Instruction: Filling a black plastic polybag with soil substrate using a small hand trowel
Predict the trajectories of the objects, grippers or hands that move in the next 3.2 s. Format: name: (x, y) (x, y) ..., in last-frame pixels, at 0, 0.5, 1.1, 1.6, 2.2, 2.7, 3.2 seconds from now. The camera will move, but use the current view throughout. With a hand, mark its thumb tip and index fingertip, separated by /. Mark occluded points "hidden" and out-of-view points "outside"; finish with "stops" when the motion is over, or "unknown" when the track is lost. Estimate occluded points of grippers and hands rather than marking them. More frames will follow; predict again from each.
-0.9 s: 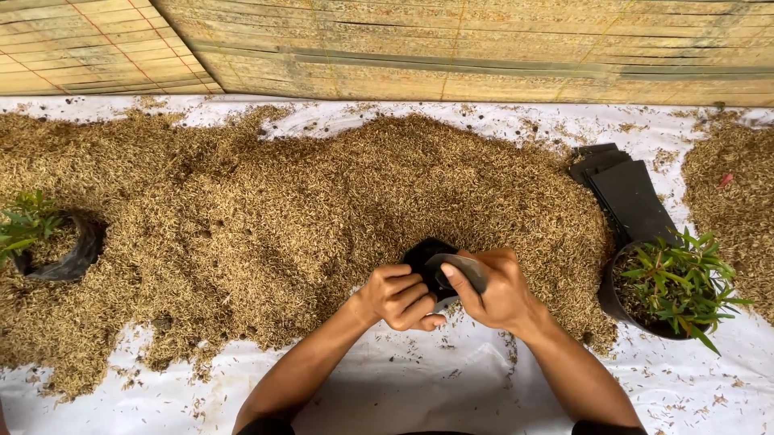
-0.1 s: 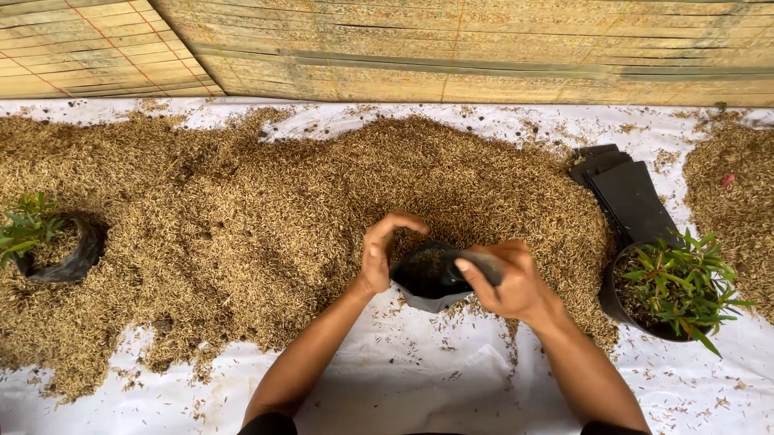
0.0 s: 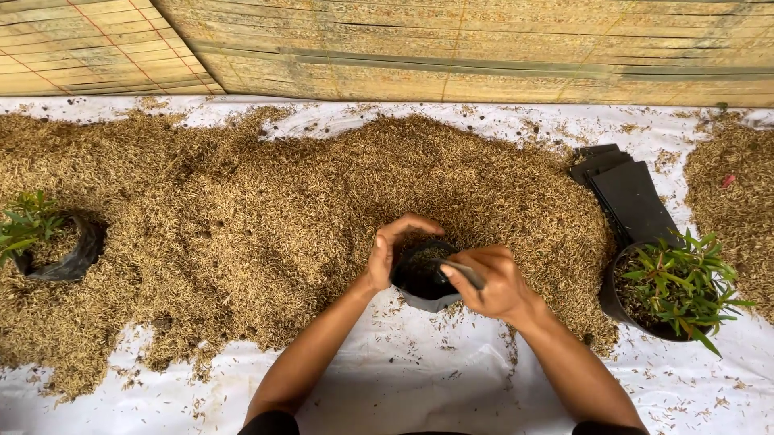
small gray hand trowel: (462, 272) (467, 262) (440, 263) (461, 250) (477, 262) (468, 262) (454, 280)
left hand: (380, 235)/(442, 229) (387, 230)/(452, 236) (392, 229)/(452, 237) (426, 218)/(470, 241) (439, 215)/(486, 250) (445, 225)/(488, 253) (447, 213)/(497, 250)
right hand: (448, 264)/(449, 276) (454, 255)/(452, 263) (430, 258)/(432, 264) (446, 242)/(442, 248) (466, 259)/(460, 263) (457, 258)/(456, 266) (441, 275)/(441, 283)

